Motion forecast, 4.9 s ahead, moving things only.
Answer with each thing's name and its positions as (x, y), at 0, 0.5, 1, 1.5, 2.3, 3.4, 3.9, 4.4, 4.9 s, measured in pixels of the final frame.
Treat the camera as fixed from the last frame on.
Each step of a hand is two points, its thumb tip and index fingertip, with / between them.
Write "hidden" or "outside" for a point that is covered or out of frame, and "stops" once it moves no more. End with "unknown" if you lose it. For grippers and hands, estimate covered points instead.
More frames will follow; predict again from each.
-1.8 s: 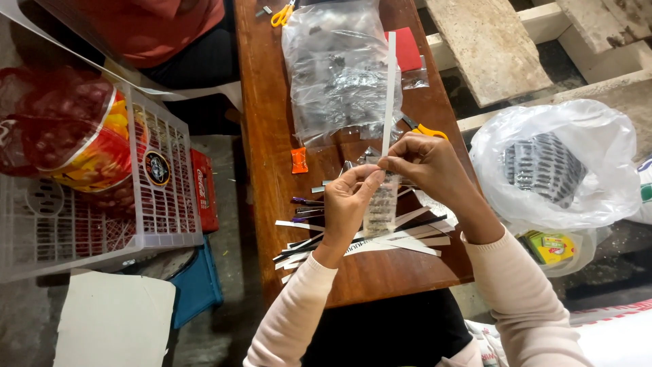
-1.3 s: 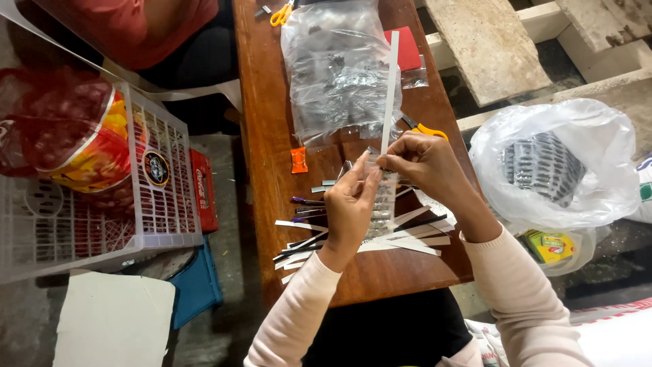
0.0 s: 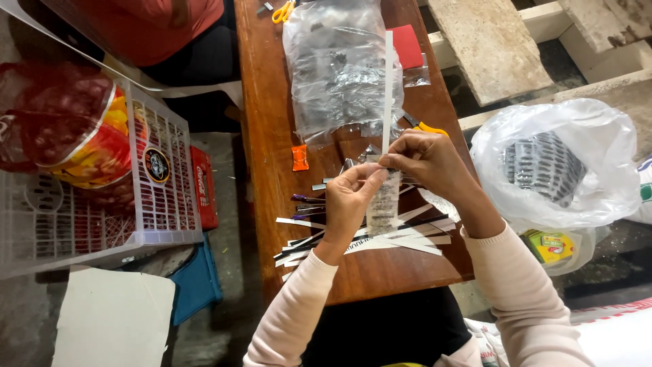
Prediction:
white paper strip with clear sachets: (384, 173) (380, 170) (379, 168) (378, 168) (387, 171) (389, 176) (387, 177) (362, 163) (292, 183)
yellow and metal stapler: hidden (420, 178) (420, 178) (414, 159) (421, 159) (415, 165) (410, 166) (421, 170) (426, 176)
left hand: (387, 173)/(383, 166) (381, 169)/(379, 163) (379, 168)/(377, 162) (379, 168)/(377, 161) (390, 172)/(389, 164) (386, 175)/(387, 166) (386, 176)/(385, 166) (358, 166)/(356, 158) (281, 174)/(291, 175)
right hand: (383, 163)/(388, 165) (401, 158)/(400, 156) (400, 160)/(399, 157) (412, 167)/(411, 154) (399, 182)/(396, 147) (388, 183)/(393, 164) (382, 180)/(386, 163) (413, 184)/(417, 162) (377, 165)/(395, 151)

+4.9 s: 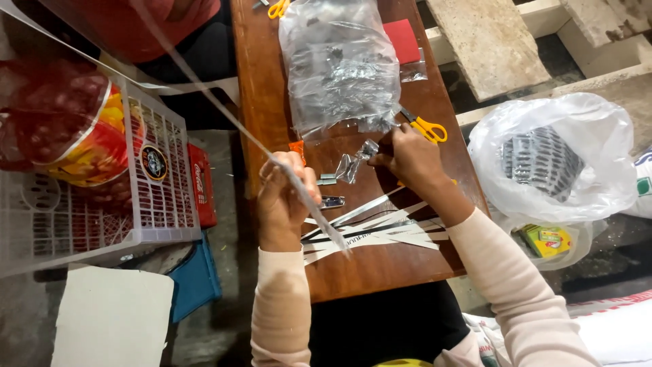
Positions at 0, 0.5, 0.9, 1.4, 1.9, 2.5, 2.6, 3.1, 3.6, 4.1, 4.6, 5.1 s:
white paper strip with clear sachets: (290, 178) (333, 175) (369, 165) (369, 164) (383, 171) (397, 176) (397, 176) (394, 178) (392, 181) stops
small clear sachet of dark spice: (368, 151) (375, 149) (392, 142) (413, 151) (419, 149) (399, 165) (399, 165) (396, 167) (394, 172) stops
left hand: (279, 169)/(289, 170) (333, 168)/(337, 165) (368, 159)/(371, 156) (368, 159)/(369, 156) (383, 167)/(384, 161) (396, 177)/(394, 174) (397, 178)/(394, 174) (385, 169)/(393, 168) (385, 168)/(389, 165) (375, 167)/(382, 166) (383, 173)/(385, 168) (392, 175)/(390, 166)
right hand: (375, 161)/(393, 146) (376, 157)/(378, 148) (401, 150)/(397, 140) (411, 136)/(410, 144) (419, 133)/(415, 140) (395, 157)/(401, 155) (395, 157)/(401, 156) (389, 159)/(399, 161) (391, 161)/(395, 165) (384, 164)/(390, 169) (382, 163)/(391, 168) (387, 159)/(393, 164)

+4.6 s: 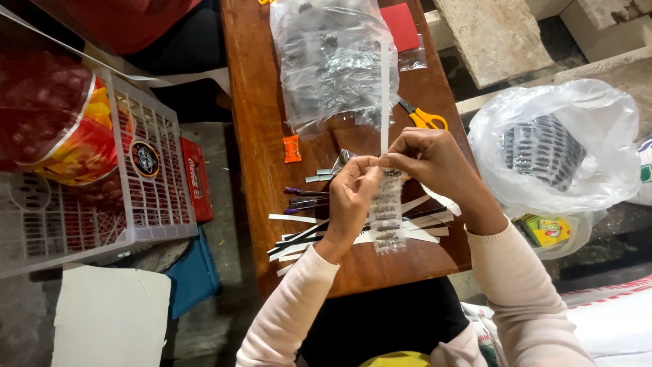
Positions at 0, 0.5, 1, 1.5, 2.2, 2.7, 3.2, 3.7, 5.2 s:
white paper strip with clear sachets: (385, 180) (389, 178) (389, 178) (387, 175) (385, 175) (387, 175) (386, 167) (386, 167) (388, 173)
right hand: (381, 160)/(389, 165) (385, 155)/(392, 160) (381, 153)/(390, 156) (381, 150)/(390, 153) (380, 151)/(389, 156) (379, 151)/(388, 154) (406, 148)/(404, 152) (403, 153)/(402, 156) (392, 153)/(392, 155)

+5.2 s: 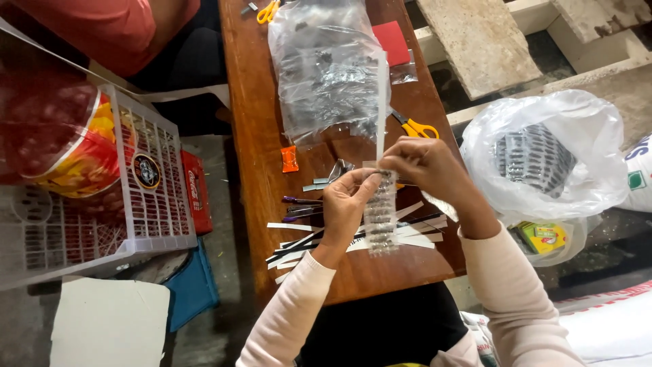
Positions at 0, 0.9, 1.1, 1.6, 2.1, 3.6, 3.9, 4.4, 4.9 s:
white paper strip with clear sachets: (380, 181) (383, 179) (386, 182) (386, 189) (386, 187) (221, 325) (215, 362) (329, 202) (328, 157)
yellow and metal stapler: hidden (425, 156) (420, 165) (408, 173) (409, 173) hidden (431, 187) stops
left hand: (378, 176)/(377, 170) (381, 178)/(381, 172) (387, 179)/(385, 174) (384, 184)/(384, 176) (383, 183)/(383, 174) (185, 308)/(192, 308) (196, 364)/(212, 345) (315, 193)/(323, 195) (319, 156)/(325, 154)
right hand: (382, 162)/(382, 164) (414, 177)/(405, 146) (406, 186)/(398, 155) (388, 199)/(391, 174) (388, 197)/(390, 173) (368, 183)/(371, 180) (335, 193)/(324, 185) (348, 194)/(334, 170) (348, 195)/(337, 165)

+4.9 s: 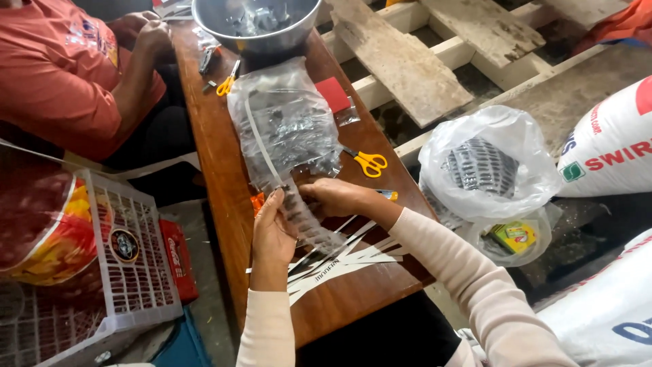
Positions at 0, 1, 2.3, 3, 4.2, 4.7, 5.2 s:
white paper strip with clear sachets: (287, 194) (319, 197) (316, 199) (317, 197) (329, 198) (327, 202) (328, 205)
small clear sachet of dark spice: hidden (337, 163) (334, 171) (325, 178) (334, 190) (332, 195) (332, 197)
left hand: (279, 194)/(284, 191) (319, 194)/(317, 190) (315, 196)/(316, 194) (311, 195)/(312, 195) (329, 204)/(327, 198) stops
right hand: (314, 225)/(300, 201) (329, 165)/(328, 163) (328, 166)/(327, 164) (329, 171)/(325, 170) (325, 186)/(327, 182) (327, 188)/(328, 188) (324, 190)/(327, 189)

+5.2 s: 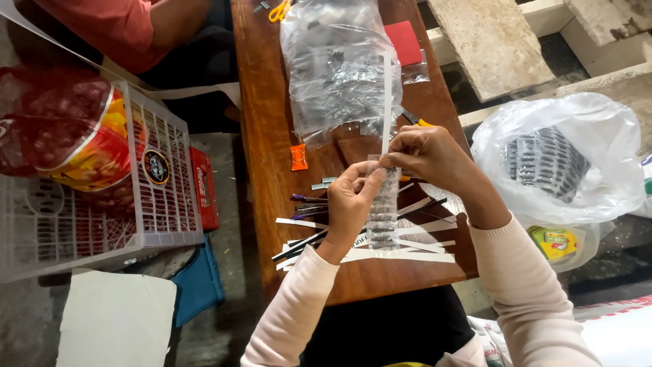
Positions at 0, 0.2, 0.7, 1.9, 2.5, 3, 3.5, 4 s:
yellow and metal stapler: (410, 176) (410, 176) (410, 176) (421, 163) (414, 159) (407, 170) (400, 166) (401, 168)
right hand: (384, 160)/(387, 160) (383, 160)/(385, 161) (393, 162)/(394, 162) (413, 165)/(412, 151) (396, 185)/(390, 149) (388, 193)/(384, 166) (383, 185)/(381, 160) (383, 183)/(381, 170)

